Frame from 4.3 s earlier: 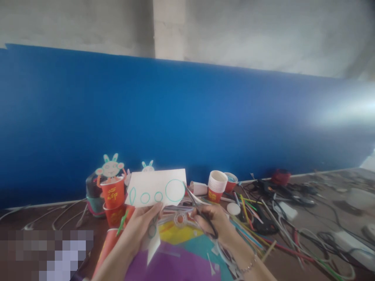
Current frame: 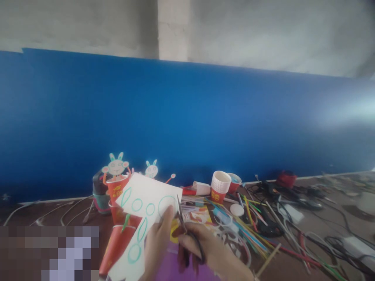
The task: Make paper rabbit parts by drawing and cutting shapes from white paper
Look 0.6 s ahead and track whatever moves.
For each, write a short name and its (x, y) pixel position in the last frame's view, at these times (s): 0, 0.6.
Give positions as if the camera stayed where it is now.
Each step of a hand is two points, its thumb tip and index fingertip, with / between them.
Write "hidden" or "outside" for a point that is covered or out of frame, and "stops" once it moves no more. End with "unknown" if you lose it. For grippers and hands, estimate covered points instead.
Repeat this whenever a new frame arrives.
left hand: (171, 208)/(175, 215) (178, 216)/(182, 225)
right hand: (177, 237)/(173, 243) (174, 233)/(182, 237)

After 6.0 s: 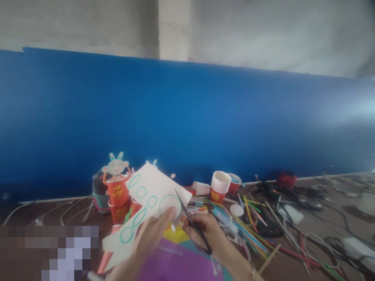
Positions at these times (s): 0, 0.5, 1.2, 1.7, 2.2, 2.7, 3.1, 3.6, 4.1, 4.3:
right hand: (181, 227)/(188, 237) (182, 228)/(189, 237) (183, 232)/(190, 242) (176, 234)/(183, 239) (178, 233)/(178, 234) (183, 234)/(184, 237) (181, 233)/(183, 238) (180, 233)/(185, 239) (181, 236)/(185, 240) (182, 236)/(185, 241)

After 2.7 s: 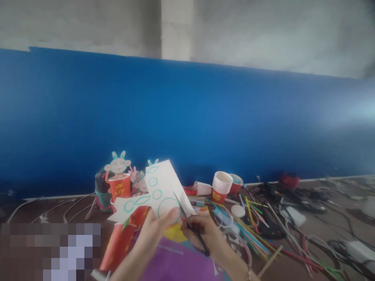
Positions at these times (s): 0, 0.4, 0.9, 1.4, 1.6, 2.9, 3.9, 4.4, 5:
white paper with green drawn shapes: (159, 194) (159, 194) (159, 193) (159, 192) (159, 192) hidden (168, 185) (169, 184) (177, 186)
right hand: (184, 233)/(185, 237) (182, 232)/(183, 237) (181, 232)/(186, 238) (182, 235)/(186, 240) (183, 236)/(186, 240) (174, 227)/(179, 238) (182, 223)/(174, 231) (175, 229)/(170, 234) (176, 227)/(184, 236)

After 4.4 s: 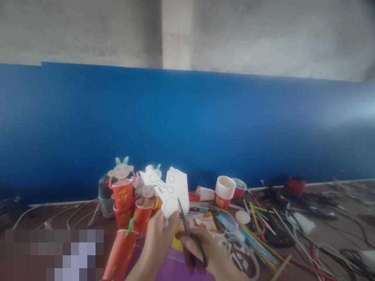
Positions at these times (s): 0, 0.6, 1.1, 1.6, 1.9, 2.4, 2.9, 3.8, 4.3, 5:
white paper with green drawn shapes: (172, 190) (180, 192) (180, 192) (180, 192) (181, 192) (181, 192) (181, 192) (181, 193) (182, 194) (181, 197)
black-handled scissors: (187, 229) (191, 226) (192, 225) (192, 223) (192, 222) (192, 223) (192, 222) (193, 224) (193, 225) (192, 229)
left hand: (178, 211)/(178, 210) (186, 216)/(187, 221) (186, 214)/(190, 214) (187, 215)/(190, 218) (187, 216)/(189, 219) (186, 216)/(187, 219) (184, 216)/(187, 218) (185, 217)/(187, 216) (182, 219)/(186, 216) (179, 223)/(182, 217)
right hand: (179, 236)/(173, 241) (180, 234)/(187, 243) (180, 233)/(193, 243) (183, 229)/(184, 236) (183, 229)/(186, 238) (184, 229)/(186, 238) (184, 229)/(189, 241) (184, 232)/(189, 240) (185, 235)/(191, 243) (186, 240)/(188, 246)

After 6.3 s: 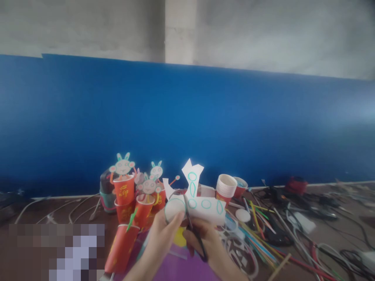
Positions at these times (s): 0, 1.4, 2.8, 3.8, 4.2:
left hand: (186, 210)/(186, 213) (186, 211)/(187, 212) (184, 211)/(186, 210) (181, 214)/(181, 210) (180, 216)/(182, 211)
right hand: (181, 231)/(180, 232) (181, 230)/(187, 237) (182, 231)/(189, 241) (181, 236)/(190, 243) (182, 238)/(190, 244)

